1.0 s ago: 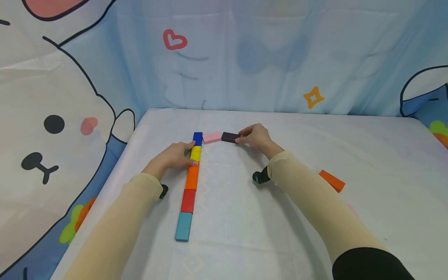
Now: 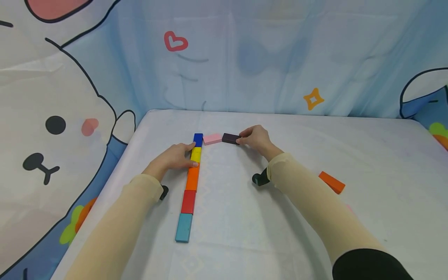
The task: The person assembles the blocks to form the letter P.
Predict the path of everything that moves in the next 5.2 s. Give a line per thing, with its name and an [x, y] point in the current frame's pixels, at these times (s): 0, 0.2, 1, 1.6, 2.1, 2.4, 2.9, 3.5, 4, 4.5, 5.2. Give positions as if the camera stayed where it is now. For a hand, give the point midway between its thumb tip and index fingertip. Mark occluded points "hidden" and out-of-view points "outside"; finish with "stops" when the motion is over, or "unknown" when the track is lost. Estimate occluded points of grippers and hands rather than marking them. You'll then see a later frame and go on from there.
orange block: [333, 183] [333, 183] [333, 183] [333, 183] [333, 183] [333, 183] [333, 183] [329, 185] [328, 186] [324, 179] [310, 165]
right hand: [251, 138] [251, 138] [252, 139] [268, 141] [295, 148] [315, 153] [339, 167] [342, 182] [339, 183] [336, 178] [321, 165]

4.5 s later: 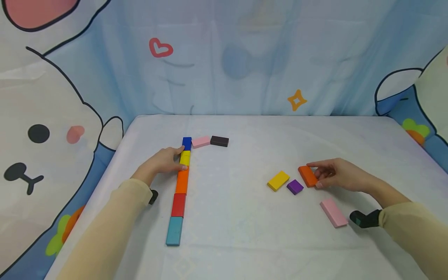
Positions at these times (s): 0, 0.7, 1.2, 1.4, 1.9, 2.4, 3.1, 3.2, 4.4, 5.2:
orange block: [308, 176] [294, 163] [282, 159] [274, 159] [258, 157] [247, 155] [236, 151] stops
right hand: [320, 174] [306, 162] [293, 158] [286, 157] [272, 155] [261, 154] [250, 150] stops

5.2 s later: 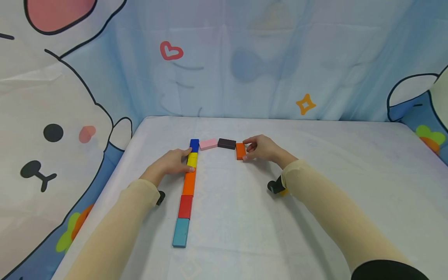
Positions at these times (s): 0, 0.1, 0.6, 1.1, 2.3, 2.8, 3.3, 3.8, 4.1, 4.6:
small purple block: [302, 192] [302, 192] [302, 192] [302, 192] [303, 192] [303, 196] [294, 206] [277, 207] [267, 202] [255, 194]
right hand: [255, 150] [255, 150] [262, 152] [286, 164] [316, 189] [317, 193] [309, 204] [292, 205] [283, 201] [271, 193]

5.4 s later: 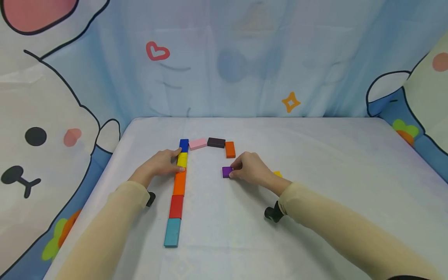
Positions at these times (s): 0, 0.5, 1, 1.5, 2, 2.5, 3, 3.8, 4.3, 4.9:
small purple block: [227, 172] [219, 167] [207, 167] [198, 167] [193, 167] stops
right hand: [243, 171] [233, 166] [222, 165] [213, 165] [208, 165] [206, 166] [206, 165] [211, 165] [236, 162] [275, 166]

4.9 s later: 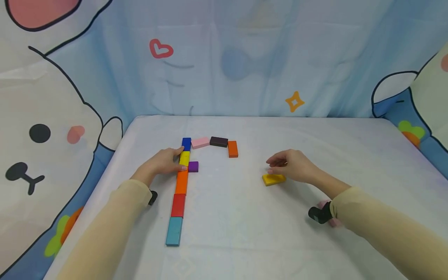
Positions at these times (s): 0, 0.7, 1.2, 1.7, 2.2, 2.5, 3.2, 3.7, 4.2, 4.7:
yellow block: [274, 179] [274, 179] [270, 177] [256, 173] [237, 171] [228, 169] [214, 168] [210, 168] stops
right hand: [278, 167] [291, 175] [287, 174] [274, 170] [256, 168] [248, 167] [234, 166] [229, 166] stops

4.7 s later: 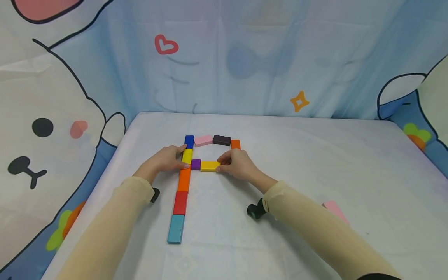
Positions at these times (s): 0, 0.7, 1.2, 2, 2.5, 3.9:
right hand: [230, 165] [230, 165] [234, 165] [267, 171] [296, 178] [349, 211]

